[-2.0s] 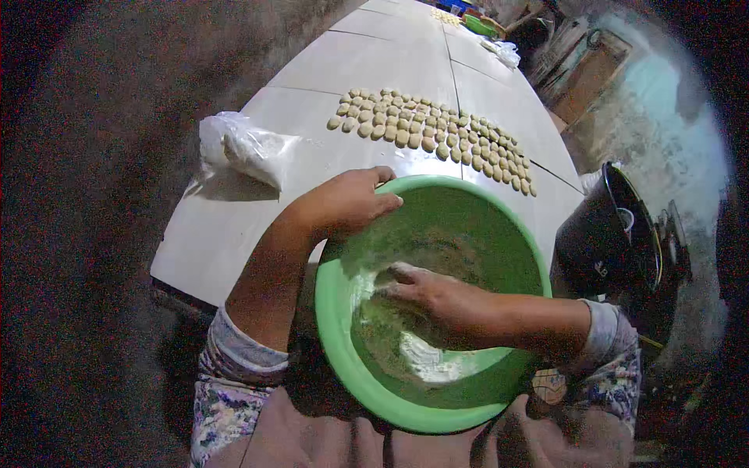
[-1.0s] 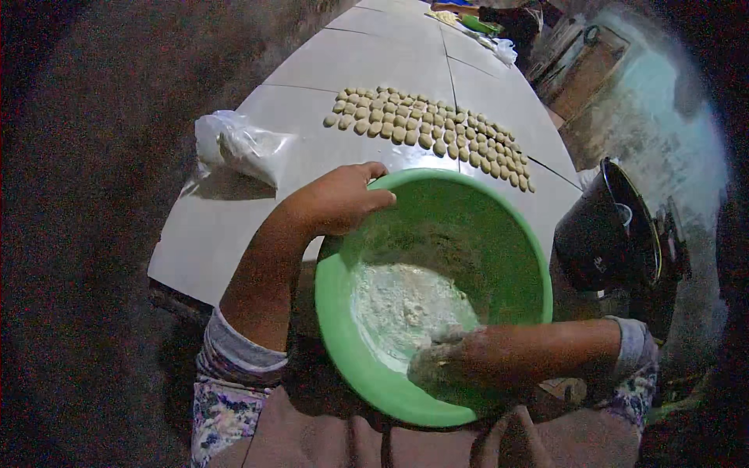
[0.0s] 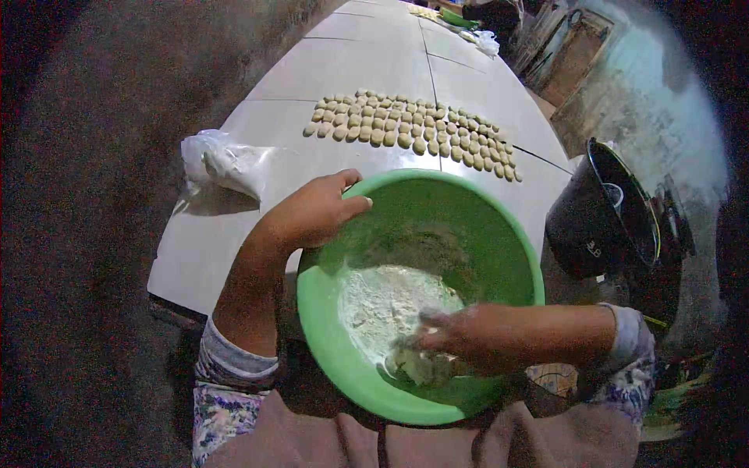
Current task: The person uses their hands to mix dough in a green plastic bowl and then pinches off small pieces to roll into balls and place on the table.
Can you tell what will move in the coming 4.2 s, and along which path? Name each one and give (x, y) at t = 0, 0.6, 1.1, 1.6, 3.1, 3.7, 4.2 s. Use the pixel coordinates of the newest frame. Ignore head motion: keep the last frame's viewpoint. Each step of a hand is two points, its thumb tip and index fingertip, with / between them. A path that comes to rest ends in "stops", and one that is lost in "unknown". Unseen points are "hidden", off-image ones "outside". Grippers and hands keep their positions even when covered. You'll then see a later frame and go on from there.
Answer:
green plastic bowl: (421, 296) (423, 298) (420, 298) (420, 300) (408, 309) (407, 304) (403, 305)
lump of floury dough: (421, 359) (393, 274) (420, 355) (394, 306) (381, 377) (387, 355) (366, 329)
right hand: (451, 357)/(425, 341) (393, 284)/(375, 257) (438, 348)/(428, 338) (406, 311)/(394, 301) (380, 388)/(379, 386) (415, 363)/(375, 331) (381, 332)/(366, 314)

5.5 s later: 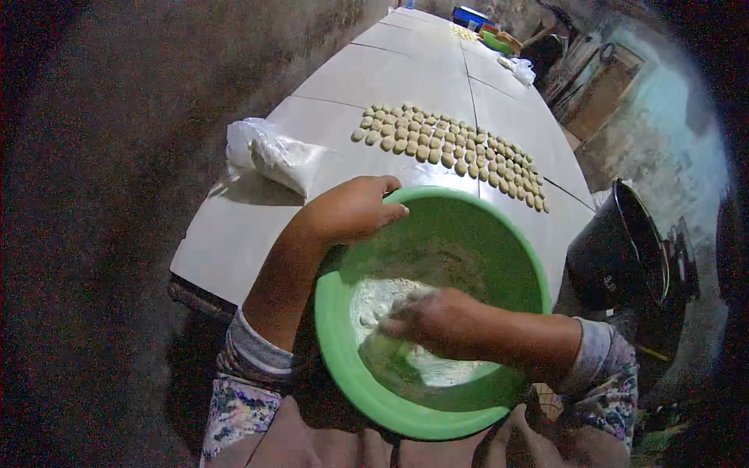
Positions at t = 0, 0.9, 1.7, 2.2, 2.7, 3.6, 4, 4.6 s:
lump of floury dough: (400, 328) (393, 292) (405, 302) (405, 320) (461, 298) (429, 297) (415, 283) (408, 289)
left hand: (406, 214)/(395, 197) (396, 210)/(385, 190) (401, 203)/(391, 188) (406, 206)/(396, 190) (407, 212)/(393, 192) (401, 205)/(390, 191) stops
right hand: (414, 341)/(385, 331) (389, 292)/(374, 262) (413, 304)/(392, 286) (413, 319)/(412, 310) (464, 301)/(465, 288) (449, 305)/(416, 273) (428, 282)/(403, 258) (423, 303)/(394, 287)

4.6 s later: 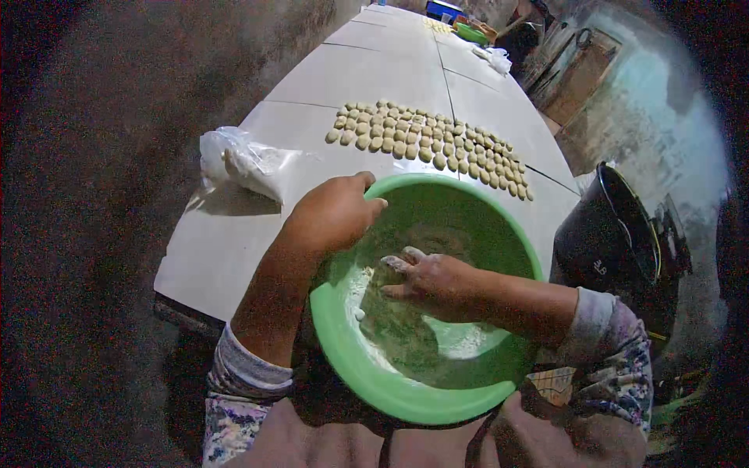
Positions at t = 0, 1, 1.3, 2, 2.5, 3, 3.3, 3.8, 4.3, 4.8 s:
lump of floury dough: (398, 287) (412, 274) (422, 283) (402, 274) (396, 268) (379, 282) (424, 224) (383, 277) (379, 311) (418, 318)
right hand: (414, 299)/(382, 286) (425, 285)/(392, 270) (440, 287)/(413, 270) (421, 295)/(385, 275) (398, 273)/(376, 244) (390, 294)/(362, 278) (408, 230)/(415, 213) (387, 267)/(384, 250) (395, 319)/(368, 308) (431, 328)/(415, 315)

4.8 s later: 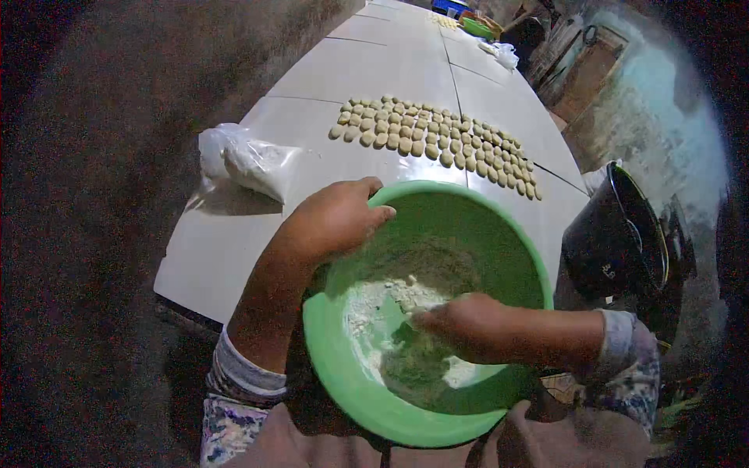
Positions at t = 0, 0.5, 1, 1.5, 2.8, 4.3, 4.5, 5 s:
green plastic bowl: (428, 314) (425, 305) (430, 309) (429, 312) (427, 307) (421, 301) (429, 302) (446, 305)
lump of floury dough: (424, 322) (426, 292) (414, 291) (425, 345) (430, 283) (378, 278) (399, 273) (471, 273)
left hand: (388, 210)/(372, 195) (383, 206)/(369, 189) (384, 207)/(370, 191) (386, 208)/(372, 189) (383, 207)/(370, 192) (378, 200)/(362, 188) (381, 207)/(367, 195) (423, 210)/(420, 172)
right hand: (437, 333)/(421, 319) (442, 308)/(411, 266) (415, 295)/(405, 276) (439, 351)/(415, 336) (421, 284)/(420, 267) (389, 305)/(367, 288) (408, 297)/(386, 276) (464, 265)/(455, 243)

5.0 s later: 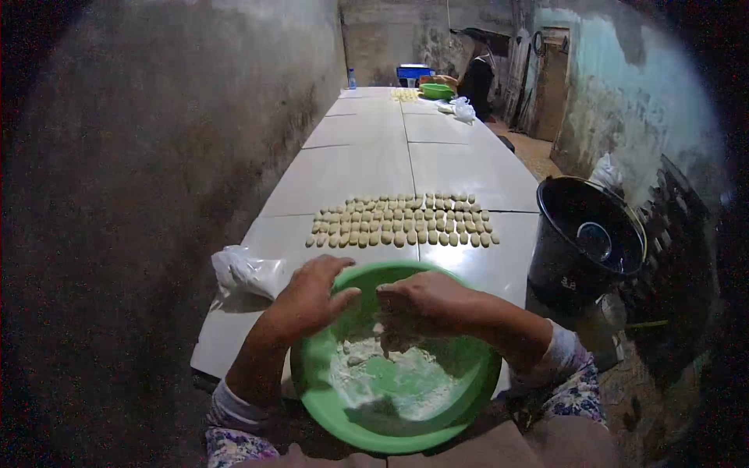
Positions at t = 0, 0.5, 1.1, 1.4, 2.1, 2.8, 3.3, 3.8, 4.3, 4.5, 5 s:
green plastic bowl: (396, 356) (400, 326) stops
lump of floury dough: (396, 328) (386, 319) (387, 317) (381, 318) (378, 314) (373, 316) (384, 335) (396, 343) (396, 345) (406, 345) (394, 326)
left hand: (355, 291)/(352, 264) (390, 331)/(397, 309) (376, 314)/(379, 309) (372, 321)/(377, 321) (375, 316)/(376, 310) (363, 326)/(367, 321) (385, 311)/(381, 302) (390, 376)/(399, 371) (391, 390)/(389, 390) (396, 366)/(398, 365) (396, 269)/(403, 277)
right hand: (389, 323)/(385, 308) (395, 318)/(380, 304) (402, 306)/(402, 299) (419, 281)/(416, 279) (401, 308)/(392, 299) (418, 275)/(407, 270) (414, 292)/(400, 282) (412, 304)/(399, 297) (409, 309)/(401, 305) (410, 296)/(400, 291) (411, 279)/(404, 266)

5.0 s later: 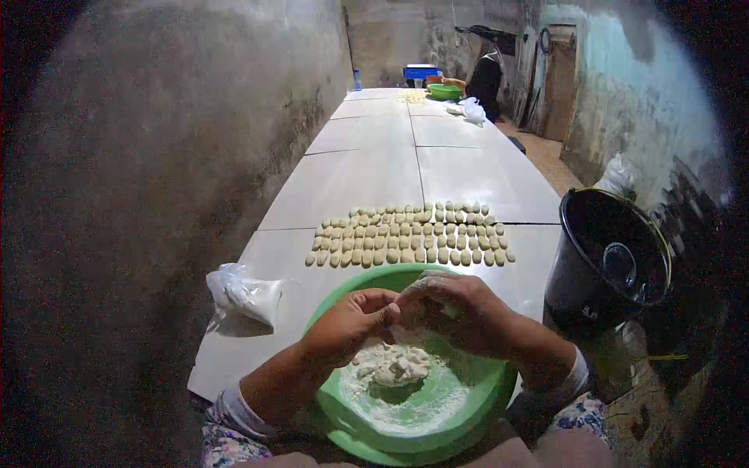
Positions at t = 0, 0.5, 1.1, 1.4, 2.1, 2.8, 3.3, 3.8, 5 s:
left hand: (400, 305)/(409, 310) (406, 307)/(422, 306) (397, 306)/(408, 312) (402, 314)/(417, 305) (401, 320)/(410, 318) (405, 326)/(413, 335) (402, 326)/(412, 328) (401, 325)/(417, 330) (401, 327)/(419, 321)
right hand: (418, 315)/(409, 301) (416, 300)/(418, 286) (419, 303)/(412, 292) (417, 308)/(416, 297) (409, 335)/(396, 307) (416, 330)/(413, 314) (424, 329)/(412, 311) (418, 326)/(412, 308) (422, 332)/(406, 312)

